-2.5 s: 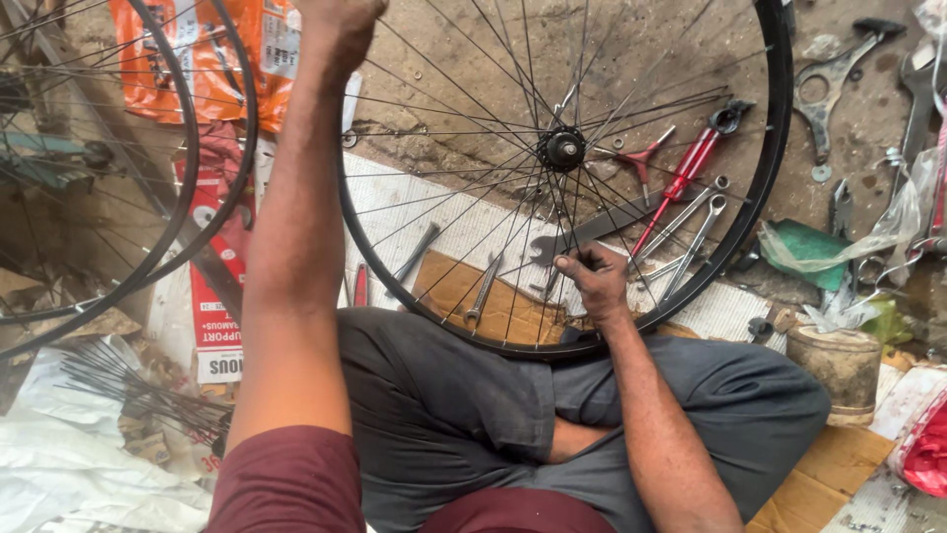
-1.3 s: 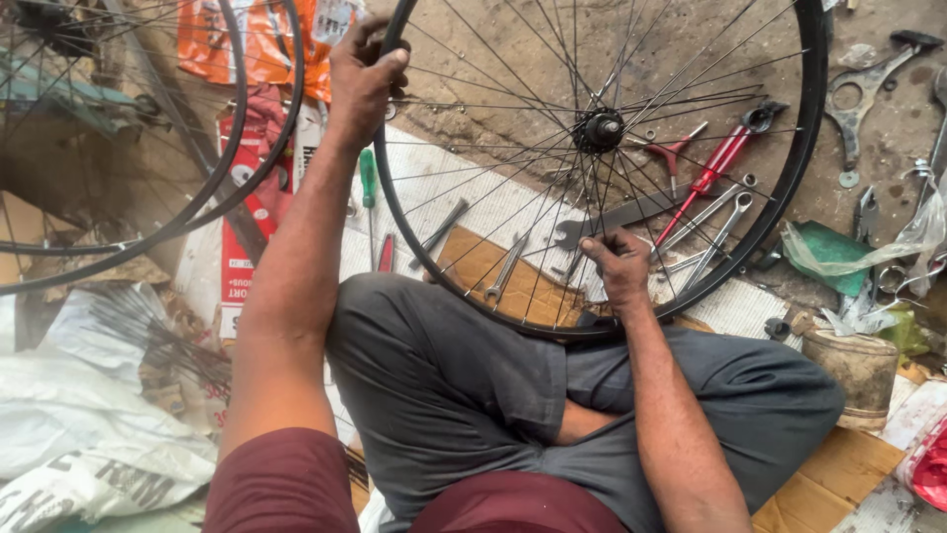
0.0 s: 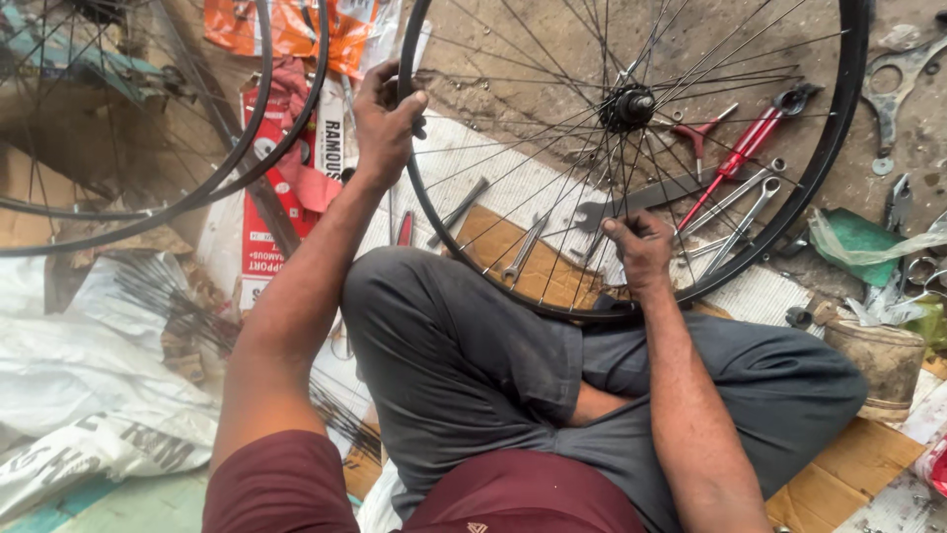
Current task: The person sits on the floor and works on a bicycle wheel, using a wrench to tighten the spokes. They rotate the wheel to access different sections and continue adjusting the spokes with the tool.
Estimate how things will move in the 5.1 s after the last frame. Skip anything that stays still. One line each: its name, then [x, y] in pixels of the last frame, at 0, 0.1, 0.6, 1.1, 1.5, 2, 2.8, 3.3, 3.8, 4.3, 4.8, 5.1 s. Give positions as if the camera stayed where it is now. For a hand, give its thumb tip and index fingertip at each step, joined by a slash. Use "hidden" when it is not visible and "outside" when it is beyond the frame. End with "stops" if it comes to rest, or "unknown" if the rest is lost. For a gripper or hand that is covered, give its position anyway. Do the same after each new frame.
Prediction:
black spoked bicycle wheel: [630, 104] [632, 103] [635, 105] [640, 95] [636, 96] [626, 94] [619, 116] [631, 148] [608, 162] [601, 169] [606, 161] [621, 142]
left hand: [421, 96]/[405, 64] [423, 95]/[405, 66] [423, 103]/[410, 73] [402, 135]/[404, 134] [409, 142]/[402, 131] [616, 264]/[601, 246] [633, 288]/[620, 264] [675, 253]/[662, 249] [679, 260]/[665, 246] [679, 266]/[665, 250] [676, 264]/[663, 247] [670, 267]/[656, 249]
right hand: [606, 222]/[613, 233] [608, 222]/[616, 233] [609, 222]/[620, 235] [613, 212]/[626, 225] [611, 215]/[622, 223] [614, 215]/[630, 234] [771, 297]/[776, 286] [706, 330]/[706, 320] [669, 316]/[679, 312] [662, 311]/[680, 323] [659, 303]/[681, 312] [657, 300]/[679, 302]

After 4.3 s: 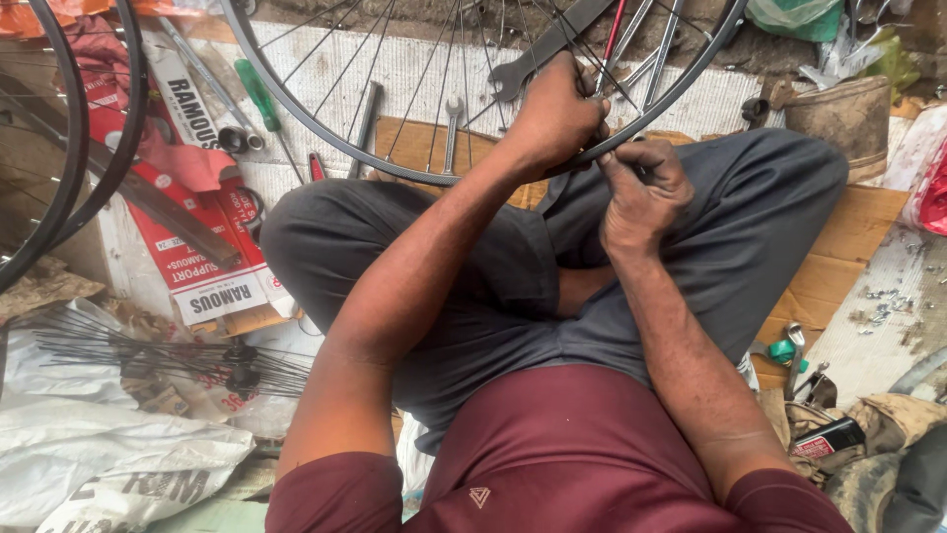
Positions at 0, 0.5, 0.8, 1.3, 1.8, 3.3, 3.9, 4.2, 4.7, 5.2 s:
black spoked bicycle wheel: [481, 21] [484, 11] outside outside outside outside outside outside outside outside
left hand: [603, 100]/[585, 90] [600, 99]/[582, 87] [595, 106]/[578, 94] [591, 103]/[576, 95] [593, 96]/[577, 90] [596, 127]/[580, 129] [598, 122]/[575, 126] [596, 120]/[577, 124] [600, 124]/[576, 140] [596, 125]/[571, 137]
right hand: [601, 154]/[620, 158] [596, 148]/[620, 148] [596, 148]/[619, 141] [598, 154]/[608, 148] [588, 150]/[598, 139] [593, 152]/[599, 136] [593, 148]/[598, 133] [591, 148]/[598, 136] [591, 153]/[596, 140] [591, 155]/[595, 143]

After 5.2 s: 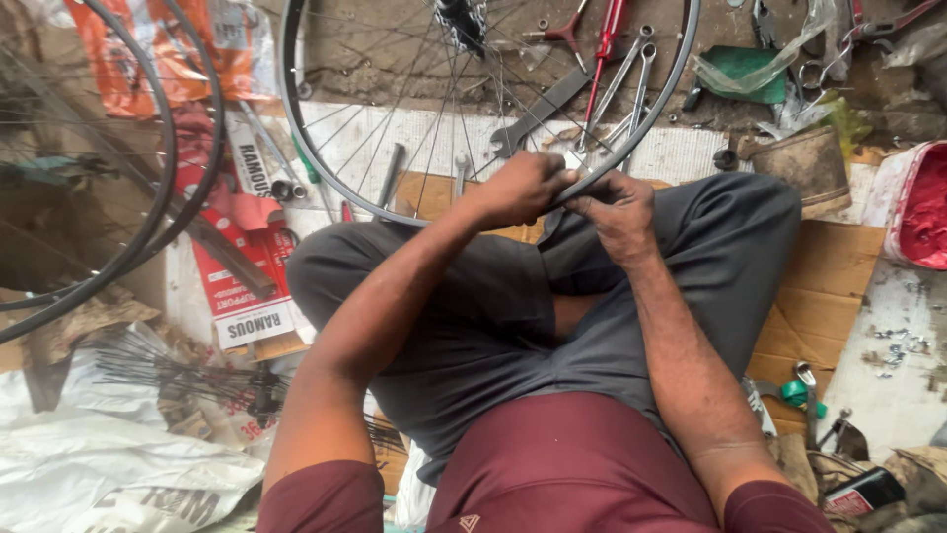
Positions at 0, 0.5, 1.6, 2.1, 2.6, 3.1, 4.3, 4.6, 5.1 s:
black spoked bicycle wheel: [482, 44] [495, 45] [478, 38] [467, 32] [457, 22] [454, 16] [461, 20] [460, 14] [468, 13]
left hand: [572, 177]/[553, 189] [555, 198]/[539, 201] [539, 167]/[535, 168] [565, 172]/[556, 184] [567, 165]/[559, 183] [561, 161]/[555, 179] [554, 159]/[551, 174] [556, 161]/[550, 176] [555, 159]/[548, 182]
right hand: [571, 204]/[573, 194] outside/[915, 193] [664, 163]/[655, 153] [664, 161]/[657, 156] [642, 170]/[646, 163] [629, 173]/[628, 161] outside outside outside

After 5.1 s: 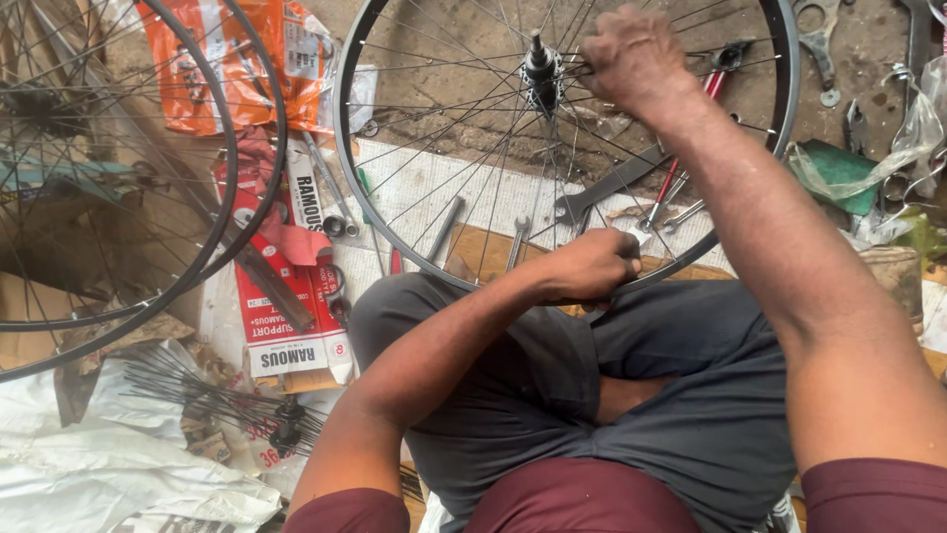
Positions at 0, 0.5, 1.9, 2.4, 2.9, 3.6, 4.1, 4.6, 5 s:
black spoked bicycle wheel: [559, 92] [559, 86] [559, 116] [562, 115] [560, 115] [560, 111] [563, 113] [558, 115] [566, 109]
left hand: [640, 262]/[626, 281] [635, 266]/[622, 284] [651, 266]/[644, 277] [651, 269]/[641, 278] [650, 274]/[641, 284] [655, 269]/[651, 274] stops
right hand: [600, 70]/[614, 64] [611, 85]/[625, 90] [657, 314]/[658, 305] [660, 316]/[661, 303] [654, 304]/[663, 297] [649, 292]/[659, 293] [646, 293]/[657, 298] [651, 289]/[667, 291] [658, 285]/[667, 282]

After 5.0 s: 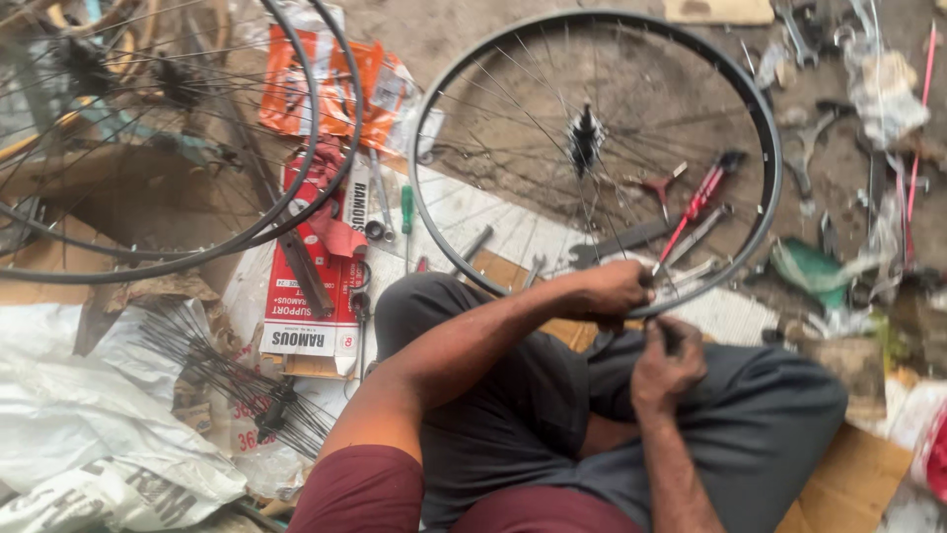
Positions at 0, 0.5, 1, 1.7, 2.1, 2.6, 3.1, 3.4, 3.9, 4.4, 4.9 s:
black spoked bicycle wheel: [593, 158] [584, 183] [582, 172] [583, 156] [585, 155] [588, 155] [588, 157] [591, 151] stops
left hand: [653, 294]/[649, 303] [641, 281]/[647, 288] [647, 276]/[644, 288] [637, 286]/[636, 294] [634, 280]/[630, 283] [638, 290]/[628, 295] [645, 286]/[625, 290] [645, 283]/[625, 291] [642, 284]/[631, 286] [642, 286]/[625, 287] [632, 291]/[623, 288]
right hand: [653, 320]/[661, 317] [652, 313]/[659, 309] [641, 301]/[652, 302] [640, 306]/[657, 306] [640, 310]/[655, 309] [632, 301]/[647, 296] [633, 301]/[646, 295] [634, 298]/[647, 292] [633, 302]/[645, 294] [634, 300]/[643, 292] [695, 272]/[699, 272]

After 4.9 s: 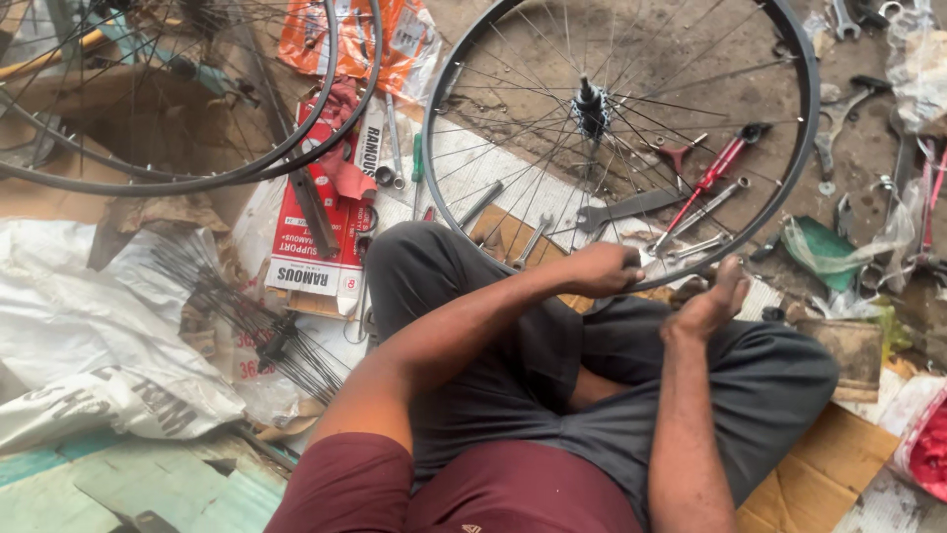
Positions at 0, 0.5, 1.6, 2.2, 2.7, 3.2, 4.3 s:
black spoked bicycle wheel: [616, 121] [608, 127] [596, 137] [600, 135] [601, 136] [602, 144] [605, 122]
left hand: [642, 276]/[633, 272] [449, 26]/outside [442, 56]/[443, 38] [440, 57]/[445, 33] [434, 18]/[442, 21] [444, 28]/[451, 33] [436, 89]/[428, 60]
right hand: [711, 263]/[714, 263] [704, 266]/[718, 255] [696, 274]/[703, 266] [695, 270]/[705, 261] [695, 274]/[703, 267] [696, 279]/[702, 272] [695, 261]/[702, 254]

